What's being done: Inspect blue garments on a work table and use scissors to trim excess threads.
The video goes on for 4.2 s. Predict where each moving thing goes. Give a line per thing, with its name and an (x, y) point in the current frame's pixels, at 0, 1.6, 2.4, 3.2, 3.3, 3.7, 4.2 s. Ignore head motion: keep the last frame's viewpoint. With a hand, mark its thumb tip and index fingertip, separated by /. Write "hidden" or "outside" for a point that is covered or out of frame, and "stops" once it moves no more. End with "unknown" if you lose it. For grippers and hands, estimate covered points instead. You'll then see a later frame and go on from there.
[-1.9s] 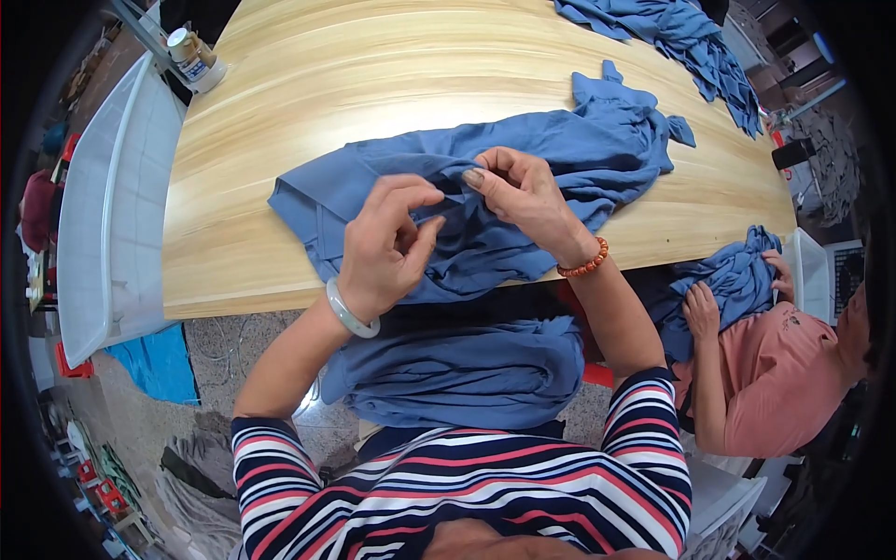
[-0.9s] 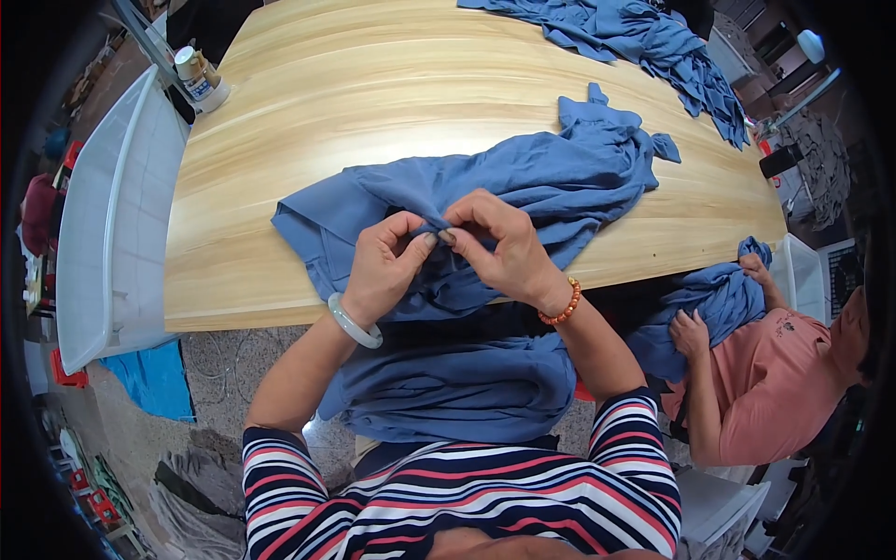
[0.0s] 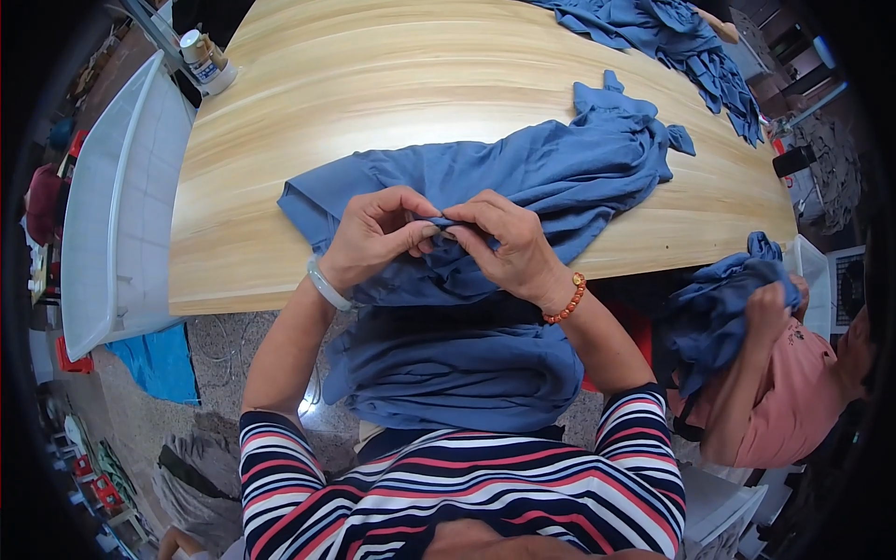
blue collared garment: (493, 193) (473, 196) (475, 194) (504, 200) (491, 197) (474, 201) (472, 208)
left hand: (429, 228)/(436, 217) (396, 222)/(400, 208) (422, 247)/(427, 240) (408, 232)/(404, 245) (412, 234)/(409, 245) (403, 229)/(408, 211) (408, 239)/(413, 226)
right hand: (458, 230)/(453, 213) (429, 217)/(424, 209) (449, 189)/(446, 187) (429, 248)/(427, 237) (433, 247)/(429, 236) (433, 235)/(428, 223) (440, 240)/(424, 225)

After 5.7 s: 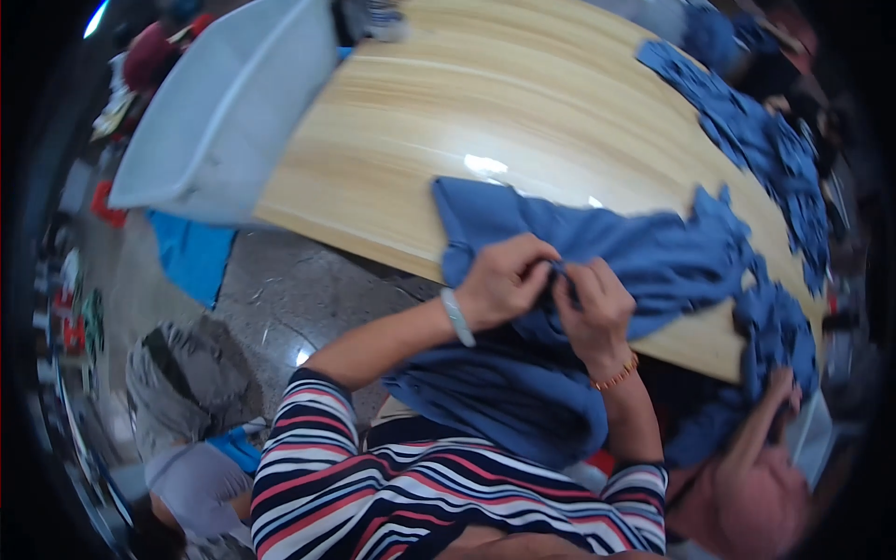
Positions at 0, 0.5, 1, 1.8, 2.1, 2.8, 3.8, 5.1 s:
blue collared garment: (595, 252) (605, 263) (618, 262) (643, 261) (646, 262) (646, 261) (644, 256) (645, 263)
left hand: (547, 265)/(555, 258) (511, 255)/(519, 252) (516, 250)/(519, 248) (527, 280)/(535, 258) (518, 265)/(522, 257) (509, 275)/(509, 271) (512, 263)/(516, 249) (519, 267)/(522, 260)
right hand: (570, 276)/(572, 269) (570, 273)/(577, 271) (537, 260)/(539, 247) (553, 249)/(563, 248) (558, 246)/(566, 248) (553, 247)/(564, 245) (537, 277)/(545, 264) (534, 280)/(544, 274)

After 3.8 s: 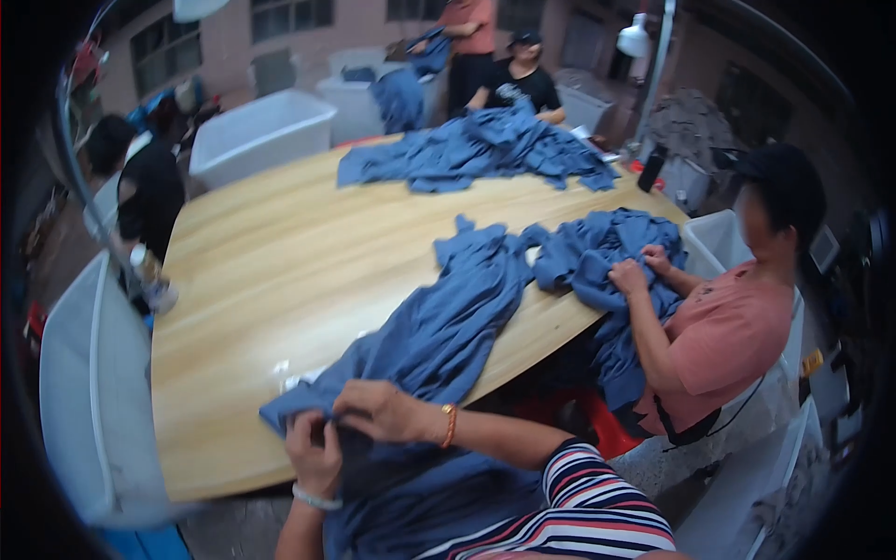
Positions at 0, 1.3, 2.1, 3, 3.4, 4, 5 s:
blue collared garment: (413, 336) (419, 340) (429, 335) (398, 368) stops
bundle of blue garments: (434, 504) (434, 504) (434, 504) (434, 504) (436, 492) (459, 496) (412, 372)
left hand: (330, 425)/(321, 415) (331, 425)/(331, 419) (334, 421)/(328, 415) (359, 479)/(358, 458) (418, 507)/(391, 441) (476, 520)/(481, 485) (353, 366)/(342, 316)
right hand: (347, 422)/(342, 411) (349, 426)/(350, 416) (349, 423)/(353, 417) (442, 458)/(444, 459) (498, 519)/(490, 522) (504, 501)/(487, 482) (462, 359)/(460, 365)

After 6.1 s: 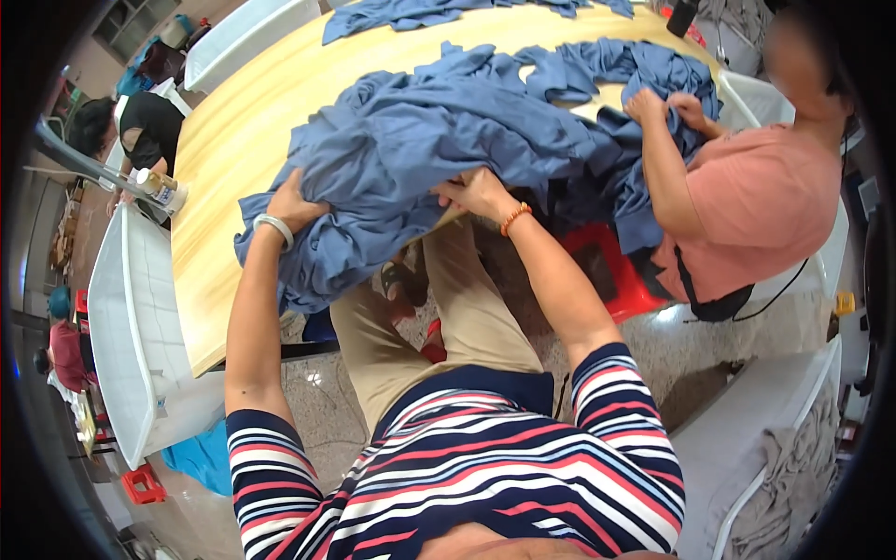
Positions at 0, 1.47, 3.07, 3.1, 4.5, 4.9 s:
blue collared garment: (469, 67) (469, 67) (385, 58) (382, 58) hidden hidden
bundle of blue garments: (413, 161) (392, 161) (330, 106) (327, 107) hidden hidden
pile of blue garments: (434, 11) (434, 11) (434, 11) (434, 11) outside outside
left hand: (327, 205)/(308, 169) (330, 204)/(302, 169) (302, 158)/(331, 157) (300, 159)/(330, 158) (438, 24)/(413, 10) (428, 39)/(415, 26)
right hand: (432, 189)/(435, 191) (439, 188)/(440, 194) (370, 113)/(370, 148) (367, 114)/(368, 150) outside outside

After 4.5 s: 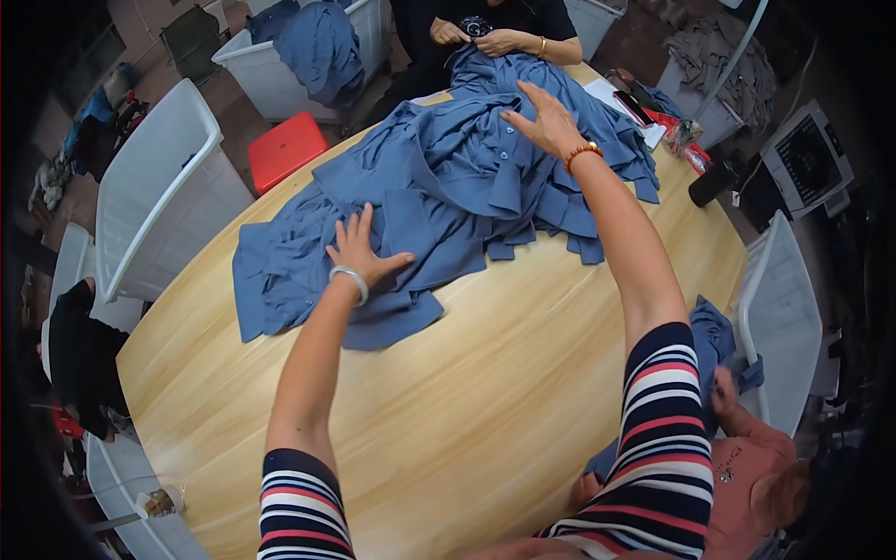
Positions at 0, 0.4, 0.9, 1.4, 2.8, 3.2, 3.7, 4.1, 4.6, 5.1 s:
pile of blue garments: (420, 203) (431, 206) (423, 227) (422, 225) (439, 188) stops
red air blow gun with hose: hidden hidden hidden hidden hidden hidden hidden (450, 489) (546, 437) (650, 336)
red plastic stool: (449, 516) (449, 516) (449, 516) (449, 516) (466, 493) (462, 456) (447, 488) (467, 484) (501, 476) (552, 461)
left hand: (407, 263)/(365, 217) (390, 274)/(370, 244) (397, 328)/(379, 283) (436, 354)/(388, 337) (437, 458)/(435, 456) (393, 390)/(397, 373) (382, 428)/(382, 417) (451, 539)/(452, 529) outside/(519, 542) (535, 485)/(553, 466)
right hand: (501, 124)/(517, 85) (468, 175)/(479, 149) (507, 219)/(507, 182) (523, 176)/(522, 157) (496, 348)/(474, 331) (500, 374)/(482, 356) (486, 378)/(472, 366) (494, 472)/(486, 467) (538, 454)/(532, 464) (629, 388)/(629, 366)

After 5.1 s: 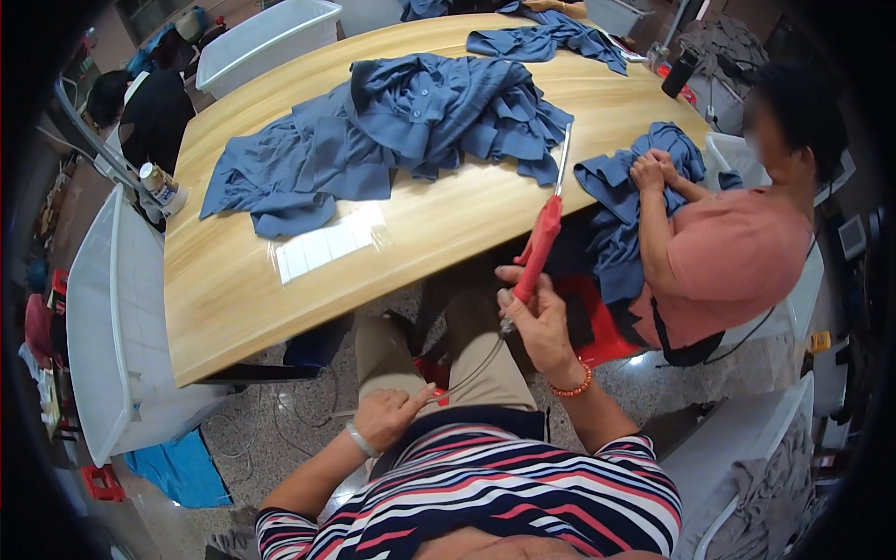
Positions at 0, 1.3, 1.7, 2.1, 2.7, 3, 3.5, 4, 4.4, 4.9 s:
pile of blue garments: (385, 137) (389, 131) (385, 119) (384, 126) (378, 115) (355, 72) (366, 134) (361, 103) (373, 141) (366, 125)
red air blow gun with hose: (539, 245) (514, 136) (515, 113) (511, 98) (507, 122) (512, 102) (547, 95) (484, 81) (474, 120) (474, 101)
left hand: (414, 409)/(431, 389) (429, 121)/(421, 130) (427, 119)/(410, 110) (410, 104)/(410, 107) (410, 97)/(413, 98) (593, 47)/(593, 44) (348, 165)/(342, 144) (319, 80)/(314, 73) (404, 141)/(400, 145) (390, 110)/(386, 124)
right hand: (502, 295)/(505, 272) (526, 142)/(526, 135) (514, 118)/(511, 110) (514, 104)/(513, 97) (516, 127)/(518, 123) (540, 117)/(536, 113) (540, 104)/(535, 90) (486, 89)/(473, 73) (485, 123)/(474, 116) (478, 105)/(466, 95)

